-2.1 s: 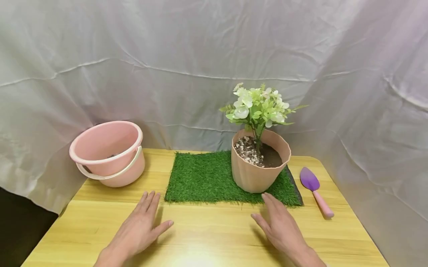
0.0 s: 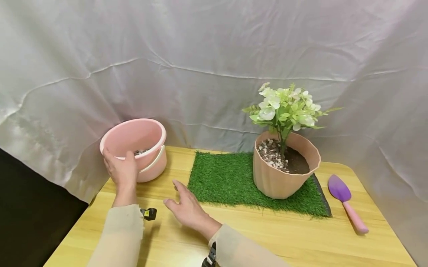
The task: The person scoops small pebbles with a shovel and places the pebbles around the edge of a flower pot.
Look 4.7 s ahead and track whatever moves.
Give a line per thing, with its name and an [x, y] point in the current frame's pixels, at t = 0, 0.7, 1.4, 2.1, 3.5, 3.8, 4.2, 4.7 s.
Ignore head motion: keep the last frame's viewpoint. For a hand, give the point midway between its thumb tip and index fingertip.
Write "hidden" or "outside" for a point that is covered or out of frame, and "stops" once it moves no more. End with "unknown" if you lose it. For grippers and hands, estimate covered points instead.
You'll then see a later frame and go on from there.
pink plastic bucket of pebbles: [135, 150] [137, 161] [142, 174] [144, 181] [152, 200] [158, 206] [175, 213] [204, 218]
large round tan pebble: hidden hidden hidden hidden [158, 220] [162, 226] [176, 232] [204, 239]
large smooth brown pebble: hidden hidden hidden hidden [180, 199] [185, 205] [198, 212] [224, 218]
left hand: [115, 150] [112, 163] [111, 176] [110, 175] [121, 172] [127, 175] [145, 180] [172, 188]
right hand: [170, 187] [172, 180] [174, 164] [175, 167] [187, 193] [194, 195] [213, 202] [242, 202]

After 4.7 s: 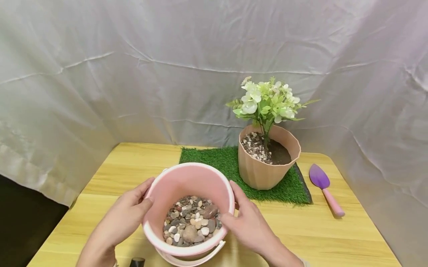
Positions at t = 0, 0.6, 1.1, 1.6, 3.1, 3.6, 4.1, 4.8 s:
pink plastic bucket of pebbles: [189, 213] [213, 209] [226, 206] [230, 204] stops
large round tan pebble: [190, 234] [210, 232] [222, 228] [226, 226] stops
large smooth brown pebble: [209, 212] [227, 209] [236, 205] [239, 204] stops
left hand: [157, 185] [177, 183] [188, 181] [192, 178] [221, 176] stops
right hand: [227, 195] [250, 192] [261, 186] [264, 183] [265, 180] [266, 178] [298, 181] [332, 192]

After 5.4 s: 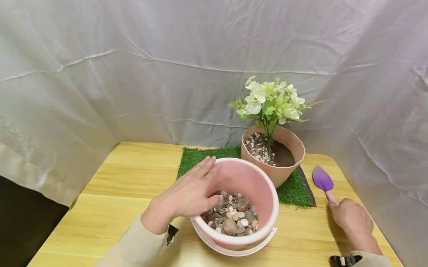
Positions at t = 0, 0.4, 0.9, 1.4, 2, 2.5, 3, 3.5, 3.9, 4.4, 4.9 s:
purple shovel with pink handle: [329, 194] [331, 193] [337, 189] [341, 181] [337, 187] [330, 171] [261, 187] [252, 193] [247, 196] [247, 192] [241, 197]
large round tan pebble: [230, 227] [230, 227] [230, 227] [230, 227] [230, 227] [230, 227] [230, 227] [230, 227] [230, 227] [220, 227] [213, 225]
right hand: [337, 206] [339, 199] [349, 189] [352, 180] [356, 183] [357, 164] [275, 177] [260, 184] [253, 187] [252, 182] [250, 187]

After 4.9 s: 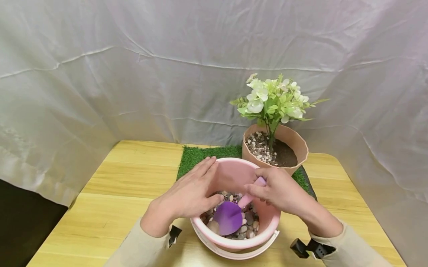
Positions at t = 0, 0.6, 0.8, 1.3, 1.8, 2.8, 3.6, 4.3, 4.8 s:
purple shovel with pink handle: [242, 203] [241, 207] [242, 205] [245, 202] [258, 200] [326, 153] [334, 148] [335, 148] [314, 154]
large round tan pebble: [213, 227] [214, 228] [213, 227] [213, 224] [221, 219] [287, 145] [297, 145] [279, 156] [279, 156]
right hand: [251, 188] [246, 197] [247, 194] [256, 191] [274, 189] [348, 149] [352, 143] [355, 140] [335, 149]

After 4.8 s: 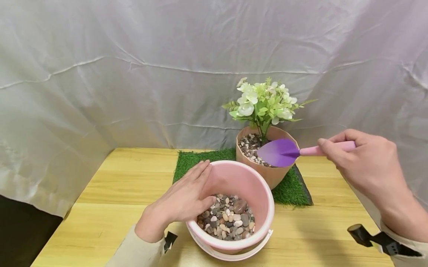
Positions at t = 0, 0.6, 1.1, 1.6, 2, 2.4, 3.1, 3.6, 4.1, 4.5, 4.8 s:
purple shovel with pink handle: [302, 152] [263, 192] [258, 202] [253, 199] [245, 195] [237, 195] [236, 198] [234, 200] [231, 201] stops
large smooth brown pebble: [239, 206] [239, 206] [239, 206] [235, 203] [222, 202] [219, 202] [212, 207] [209, 212] [204, 216] [202, 218] [201, 219]
right hand: [322, 146] [270, 189] [265, 197] [259, 190] [253, 186] [243, 186] [242, 188] [239, 187] [238, 189] stops

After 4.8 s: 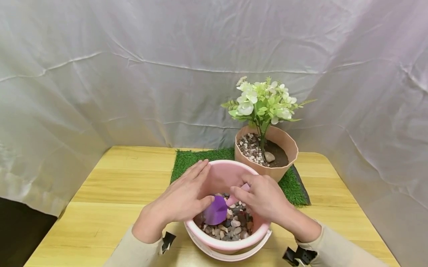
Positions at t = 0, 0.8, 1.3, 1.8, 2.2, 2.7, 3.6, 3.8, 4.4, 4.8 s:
purple shovel with pink handle: [229, 202] [232, 204] [232, 205] [231, 200] [233, 199] [242, 201] [266, 194] [279, 183] [317, 153] [315, 147]
large smooth brown pebble: [199, 219] [200, 220] [203, 220] [201, 217] [202, 217] [206, 221] [226, 201] [238, 185] [279, 146] [284, 142]
right hand: [234, 191] [241, 192] [242, 193] [241, 189] [244, 187] [257, 189] [284, 181] [297, 172] [337, 145] [334, 142]

